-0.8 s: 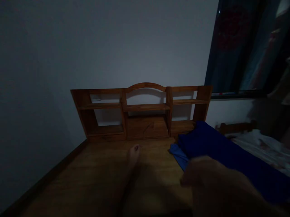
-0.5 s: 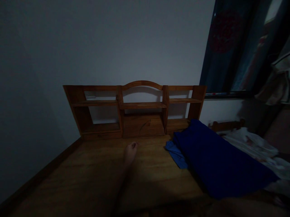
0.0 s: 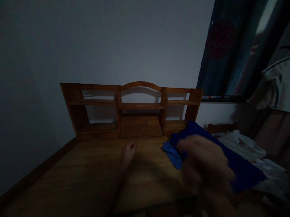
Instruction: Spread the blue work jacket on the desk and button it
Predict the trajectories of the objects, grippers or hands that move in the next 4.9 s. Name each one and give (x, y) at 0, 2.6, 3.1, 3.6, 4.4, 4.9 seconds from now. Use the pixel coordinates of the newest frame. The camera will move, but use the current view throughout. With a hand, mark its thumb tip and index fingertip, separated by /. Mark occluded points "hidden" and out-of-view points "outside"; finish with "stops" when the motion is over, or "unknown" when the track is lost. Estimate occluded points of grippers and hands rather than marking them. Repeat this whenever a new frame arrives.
dark blue work jacket with reflective stripes: (231, 160) (144, 118) (160, 146) (132, 186) (136, 184) (127, 183)
left hand: (135, 145)/(137, 145) (114, 74)/(115, 76) (100, 76)/(100, 73) (123, 149)/(119, 149) (108, 115)/(111, 113) (73, 124)/(81, 119)
right hand: (179, 151)/(173, 147) (208, 90)/(205, 89) (195, 96)/(193, 91) (183, 181)/(174, 156) (181, 141)/(179, 129) (164, 164)/(168, 141)

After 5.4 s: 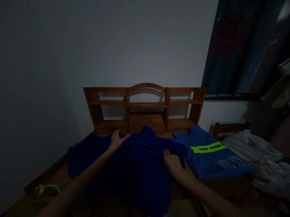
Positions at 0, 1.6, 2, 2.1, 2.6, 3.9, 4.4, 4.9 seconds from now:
dark blue work jacket with reflective stripes: (134, 166) (152, 145) (145, 165) (145, 164) (146, 163) stops
left hand: (129, 135)/(121, 129) (78, 89)/(76, 88) (116, 138)/(118, 135) (126, 143)/(129, 141) (136, 137)/(139, 138) (148, 143)/(146, 142) (146, 142)/(144, 142) (147, 139)/(146, 139)

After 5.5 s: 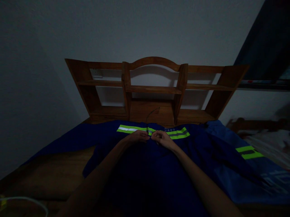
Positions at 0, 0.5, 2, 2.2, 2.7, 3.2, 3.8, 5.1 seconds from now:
dark blue work jacket with reflective stripes: (149, 169) (149, 168) (151, 168) (150, 168) (150, 168) (150, 168) (150, 168) (144, 160)
left hand: (150, 139)/(148, 138) (151, 135)/(148, 133) (154, 136)/(154, 133) (154, 136)/(154, 132) (153, 135)/(153, 133) (152, 138)/(150, 136) (151, 136)/(149, 134) (87, 105)/(88, 104)
right hand: (152, 138)/(152, 137) (155, 135)/(154, 136) (155, 134)/(155, 137) (156, 133)/(155, 136) (161, 131)/(157, 134) (160, 131)/(156, 134) (161, 131)/(156, 134) (197, 106)/(191, 100)

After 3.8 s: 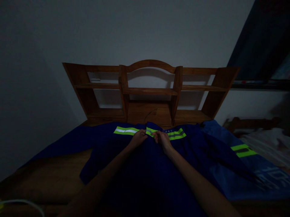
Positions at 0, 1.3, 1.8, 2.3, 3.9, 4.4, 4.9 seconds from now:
dark blue work jacket with reflective stripes: (147, 169) (140, 160) hidden (159, 184) (149, 172) (150, 170) (149, 173)
left hand: (148, 137)/(147, 135) (84, 108)/(85, 107) unknown
right hand: (157, 132)/(153, 135) (190, 107)/(184, 101) unknown

